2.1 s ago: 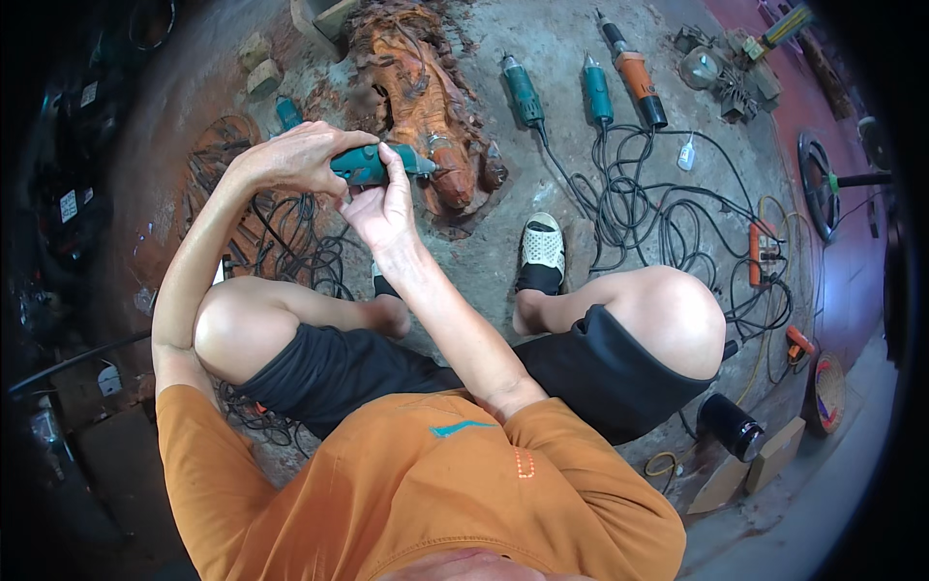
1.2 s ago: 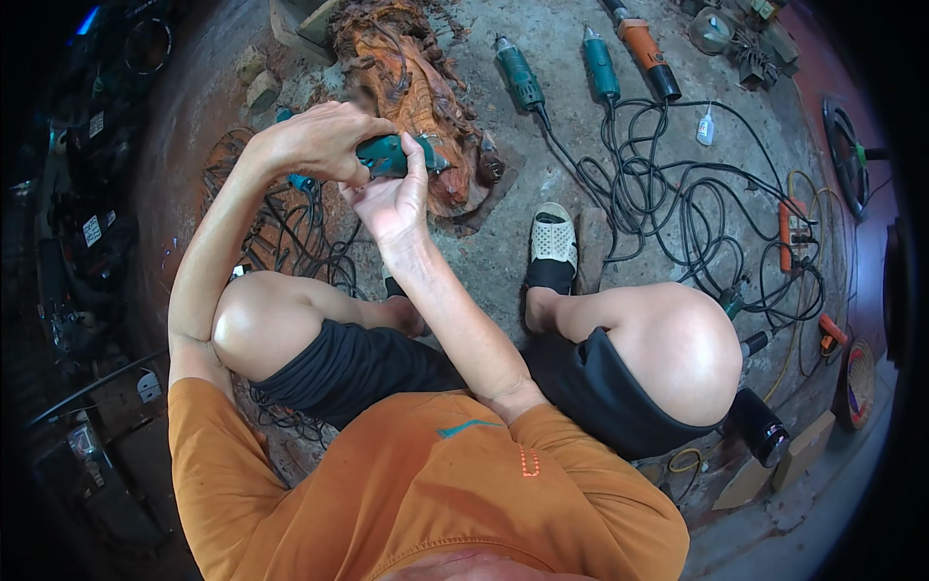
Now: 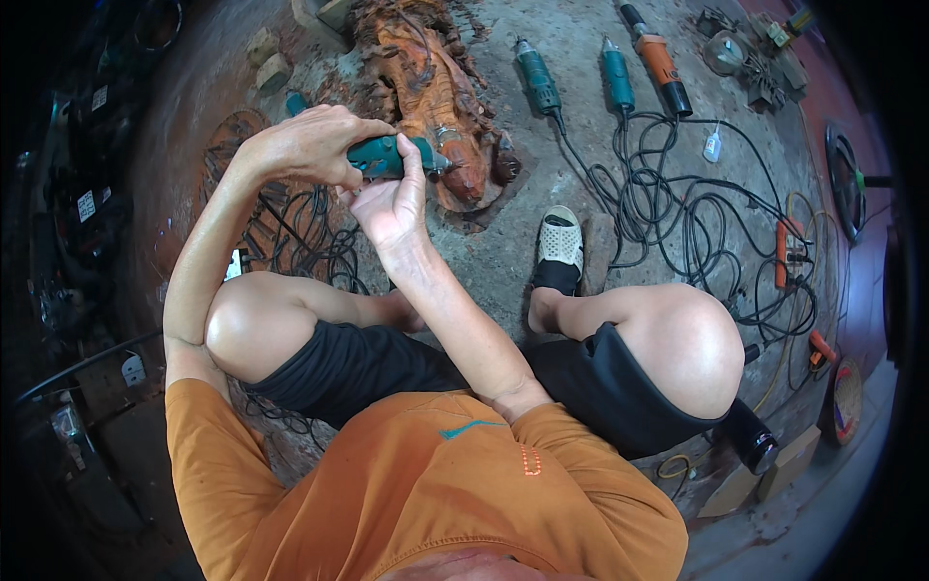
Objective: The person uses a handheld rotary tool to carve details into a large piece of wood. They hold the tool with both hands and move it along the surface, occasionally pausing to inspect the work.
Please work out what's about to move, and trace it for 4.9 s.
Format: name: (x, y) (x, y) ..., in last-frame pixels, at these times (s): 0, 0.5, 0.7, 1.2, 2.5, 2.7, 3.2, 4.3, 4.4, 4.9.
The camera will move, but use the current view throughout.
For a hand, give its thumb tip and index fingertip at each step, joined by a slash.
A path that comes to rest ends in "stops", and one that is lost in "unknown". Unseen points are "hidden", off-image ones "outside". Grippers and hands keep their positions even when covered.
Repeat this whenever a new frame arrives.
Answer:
teal rotary carving tool: (392, 158) (380, 165) (377, 168) (378, 172) (389, 162) (392, 160) (410, 152) (419, 147) stops
left hand: (347, 185)/(384, 136) (339, 194)/(375, 145) (335, 197)/(370, 148) (338, 201)/(367, 156) (349, 190)/(387, 142) (351, 186)/(390, 140) (366, 174)/(403, 131) (375, 171)/(413, 129) stops
right hand: (406, 137)/(379, 136) (394, 145)/(367, 145) (390, 147)/(364, 148) (387, 152)/(362, 153) (404, 142)/(376, 141) (409, 140)/(380, 138) (425, 133)/(399, 132) (433, 129)/(407, 125) stops

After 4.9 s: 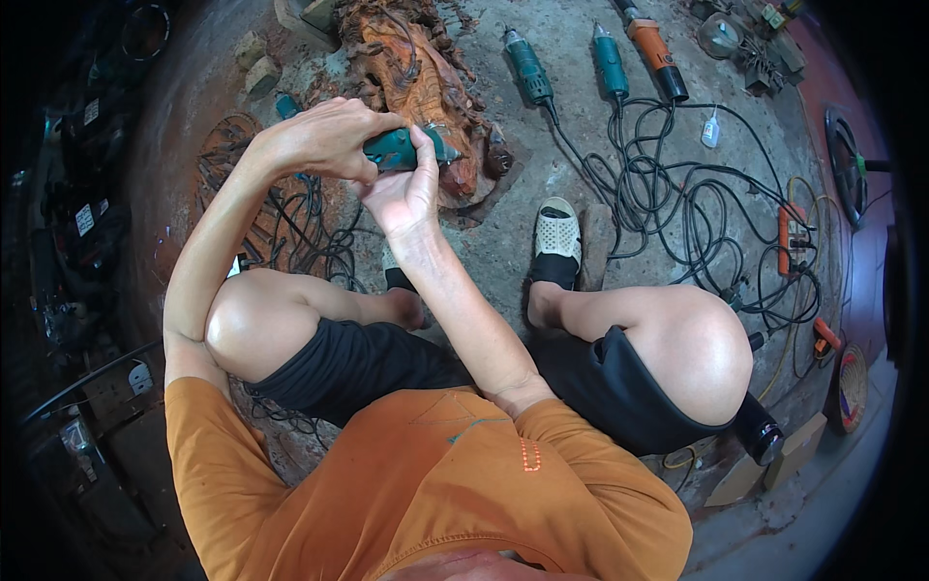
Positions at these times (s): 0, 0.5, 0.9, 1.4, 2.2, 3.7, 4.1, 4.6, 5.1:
teal rotary carving tool: (405, 148) (393, 150) (365, 163) (350, 228) (361, 177) (448, 252) (412, 232) stops
left hand: (360, 176)/(398, 129) (352, 183)/(387, 131) (326, 222)/(353, 139) (329, 290)/(343, 207) (340, 241)/(352, 153) (447, 297)/(426, 249) (395, 278)/(395, 223) stops
right hand: (418, 129)/(393, 126) (405, 130)/(381, 128) (360, 146)/(349, 141) (331, 219)/(330, 214) (330, 187)/(351, 180) (429, 250)/(434, 253) (395, 225)/(400, 224) (393, 232)/(404, 224) (391, 232)/(404, 226)

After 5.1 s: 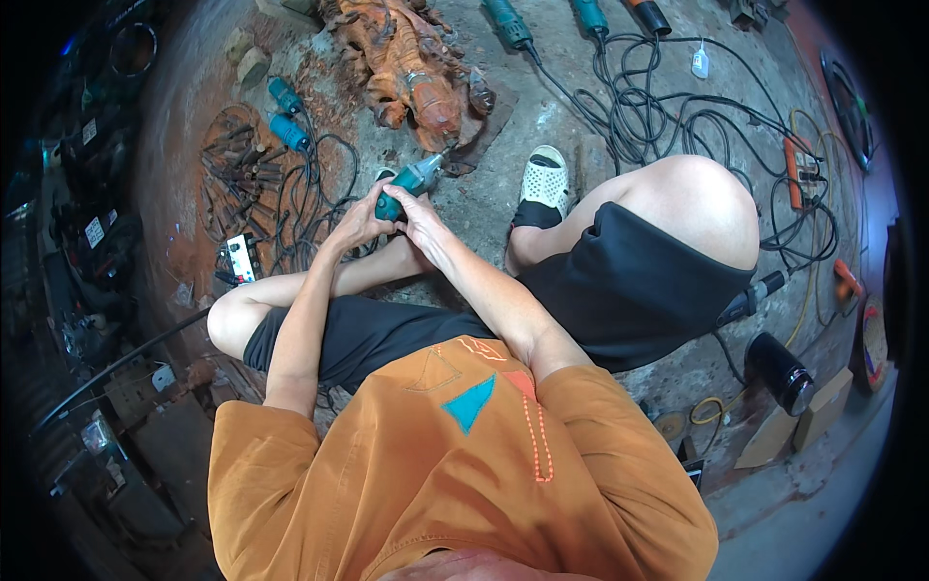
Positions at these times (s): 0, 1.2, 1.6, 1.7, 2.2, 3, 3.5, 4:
right hand: (387, 185)/(401, 181) (387, 188)/(397, 185) (386, 189)/(397, 184) (384, 186)/(396, 181) (377, 181)/(386, 178) (386, 190)/(388, 188) (379, 184)/(379, 181) (380, 181)/(382, 181)

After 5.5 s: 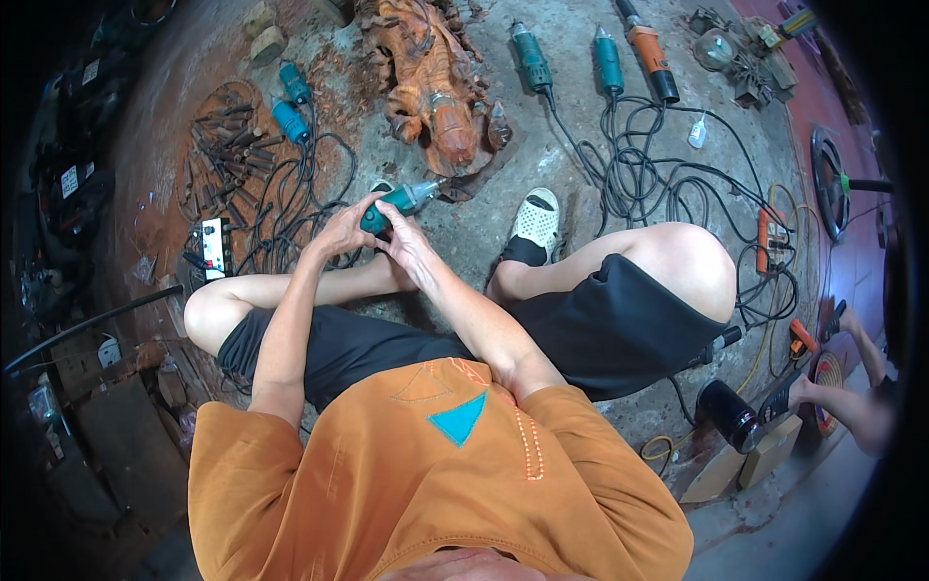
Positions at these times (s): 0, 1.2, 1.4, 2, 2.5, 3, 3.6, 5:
teal rotary carving tool: (395, 206) (397, 207) (395, 205) (395, 202) (390, 196) (377, 182) (386, 181) (393, 191)
left hand: (379, 249)/(383, 194) (381, 250)/(385, 194) (377, 246)/(384, 191) (377, 243)/(383, 190) (379, 241)/(376, 186) (359, 225)/(364, 171) (365, 218)/(372, 167) (372, 233)/(384, 177)
right hand: (381, 202)/(386, 197) (382, 202)/(388, 197) (381, 200)/(388, 195) (382, 197)/(387, 193) (376, 193)/(380, 191) (364, 178)/(363, 178) (374, 174)/(372, 177) (379, 186)/(377, 188)

